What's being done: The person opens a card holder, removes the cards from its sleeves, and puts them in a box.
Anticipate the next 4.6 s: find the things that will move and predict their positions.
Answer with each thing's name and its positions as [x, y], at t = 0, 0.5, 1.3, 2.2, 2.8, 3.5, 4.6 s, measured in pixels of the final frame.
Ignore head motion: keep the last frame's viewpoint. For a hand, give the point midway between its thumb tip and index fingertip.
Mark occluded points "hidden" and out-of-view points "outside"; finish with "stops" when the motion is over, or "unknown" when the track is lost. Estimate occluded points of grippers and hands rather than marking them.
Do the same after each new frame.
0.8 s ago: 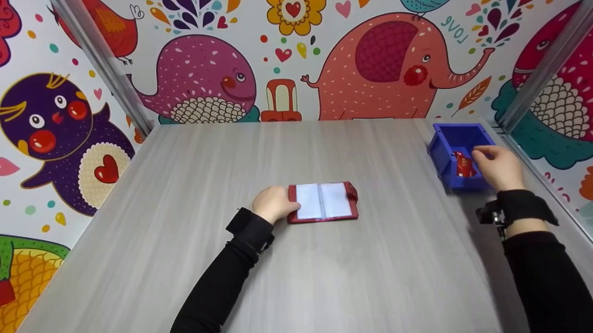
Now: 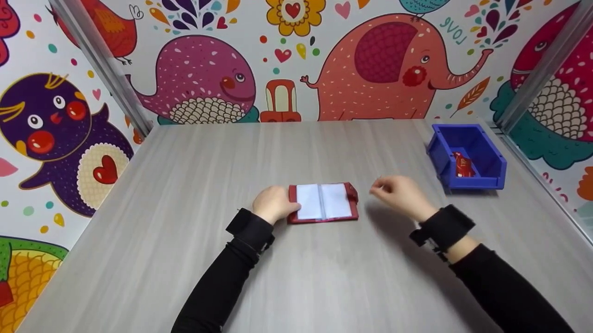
left hand: [292, 210] [295, 211] [296, 210] [296, 211] [321, 215] [314, 211] unknown
right hand: [371, 195] [350, 206] [348, 213] [332, 213] [332, 214] [339, 212] unknown

